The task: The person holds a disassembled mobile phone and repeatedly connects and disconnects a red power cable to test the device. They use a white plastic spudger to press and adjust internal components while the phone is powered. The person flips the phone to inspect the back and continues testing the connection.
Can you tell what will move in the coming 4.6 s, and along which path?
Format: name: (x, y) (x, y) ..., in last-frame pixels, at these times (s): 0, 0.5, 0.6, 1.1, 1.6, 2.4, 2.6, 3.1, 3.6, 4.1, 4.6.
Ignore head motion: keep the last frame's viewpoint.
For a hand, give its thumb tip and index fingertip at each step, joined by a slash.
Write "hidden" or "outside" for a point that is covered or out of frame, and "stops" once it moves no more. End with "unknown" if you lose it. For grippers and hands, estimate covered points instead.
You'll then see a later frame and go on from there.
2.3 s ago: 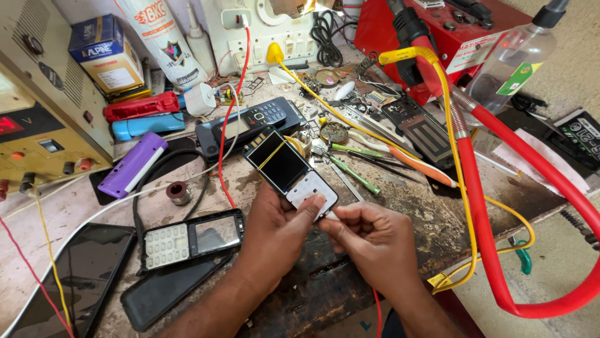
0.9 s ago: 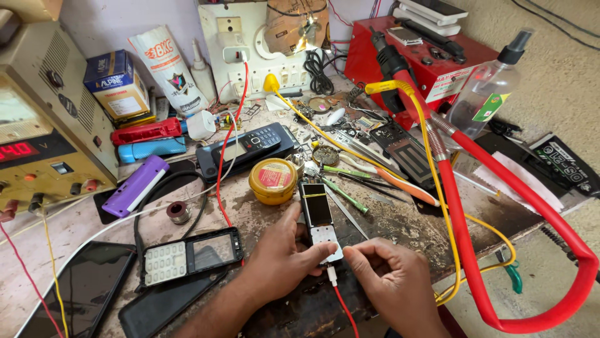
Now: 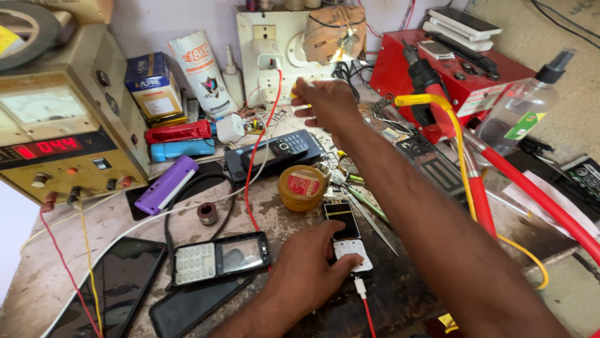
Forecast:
left hand: (358, 263)/(341, 227) (356, 265)/(340, 230) (356, 264)/(340, 229) (355, 263)/(339, 228) (355, 261)/(339, 227) (359, 248)/(344, 234) (349, 239)/(347, 233) (351, 269)/(343, 232) (352, 266)/(330, 220) (352, 275)/(332, 216) (351, 276)/(332, 211)
right hand: (298, 84)/(295, 97) (276, 69)/(276, 79) (277, 69)/(277, 76) (278, 70)/(277, 78) (289, 72)/(283, 89) (343, 119)/(327, 132) (369, 164)/(354, 168) (392, 278)/(377, 269) (391, 275)/(381, 266) (385, 282)/(373, 272) (373, 286)/(373, 274)

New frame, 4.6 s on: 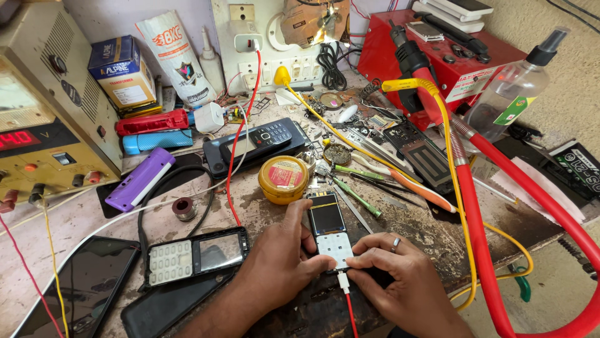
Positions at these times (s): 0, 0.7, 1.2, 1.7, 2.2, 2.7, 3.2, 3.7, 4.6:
disassembled black keypad phone: (331, 231) (330, 228) (331, 227) (331, 228) (331, 228) (330, 228) (330, 224) (329, 206) (345, 224)
red charging cable with white plugs: (351, 308) (351, 308) (351, 308) (351, 308) (351, 308) (351, 308) (348, 303) outside (338, 317)
left hand: (330, 267)/(310, 200) (330, 265)/(310, 196) (332, 258)/(310, 197) (325, 220)/(311, 230) (326, 235)/(316, 231) (330, 261)/(317, 234) (328, 259)/(314, 219) (336, 231)/(325, 230) (340, 260)/(352, 221)
right hand: (353, 275)/(352, 264) (354, 269)/(354, 258) (354, 268)/(356, 243) (372, 255)/(363, 236) (371, 252)/(361, 238) (368, 262)/(354, 252) (338, 247)/(356, 221) (346, 244)/(366, 225) (372, 210)/(367, 174)

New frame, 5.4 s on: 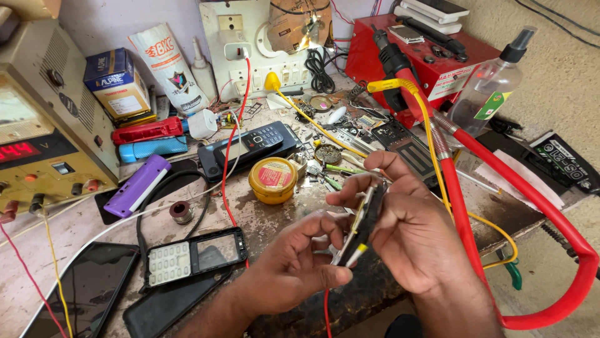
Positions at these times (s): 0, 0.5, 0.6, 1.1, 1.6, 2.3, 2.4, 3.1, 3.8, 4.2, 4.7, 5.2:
disassembled black keypad phone: (360, 223) (322, 199) (324, 197) (326, 194) (310, 183) (323, 192) (324, 193) (326, 193) (295, 189) (295, 189) (305, 194) (306, 196)
white and yellow phone battery: (358, 239) (383, 181) (378, 175) (382, 175) (349, 217) (390, 192) (390, 204) (394, 209) (331, 220) (320, 208) (326, 211) (326, 212)
thin flat metal tool: (356, 224) (356, 224) (356, 224) (356, 224) (356, 224) (356, 224) (356, 224) (356, 224) (356, 224) (345, 204) (401, 195) (401, 200)
red charging cable with white plugs: (326, 305) (307, 303) (301, 301) (284, 287) (284, 275) (284, 277) (286, 277) (288, 279) (282, 301) (277, 303) (278, 306) (278, 308)
left hand: (344, 276)/(342, 246) (299, 213)/(320, 194) (293, 210)/(316, 191) (288, 203)/(315, 193) (275, 198)/(299, 185) (287, 210)/(307, 195) (288, 209)/(310, 196) (292, 211)/(312, 197) (322, 221)/(304, 195) (313, 214)/(295, 201) (315, 220)/(298, 206) (314, 220)/(299, 209)
right hand: (384, 216)/(371, 163) (395, 184)/(400, 162) (398, 177)/(406, 150) (403, 171)/(404, 151) (350, 209)/(347, 195) (400, 194)/(394, 167) (400, 206)/(391, 174) (397, 220)/(379, 180) (336, 230)/(345, 221) (344, 220)/(351, 210) (385, 193)/(388, 178) (368, 209)/(380, 200)

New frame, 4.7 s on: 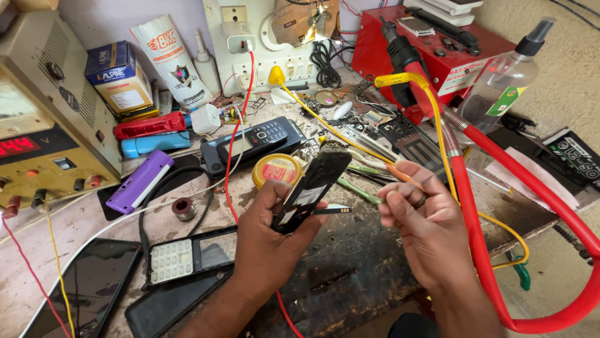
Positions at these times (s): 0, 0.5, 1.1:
thin flat metal tool: (412, 195) (414, 201) (421, 206)
right hand: (392, 191)/(396, 175) (375, 208)/(387, 199) (376, 212)/(389, 205)

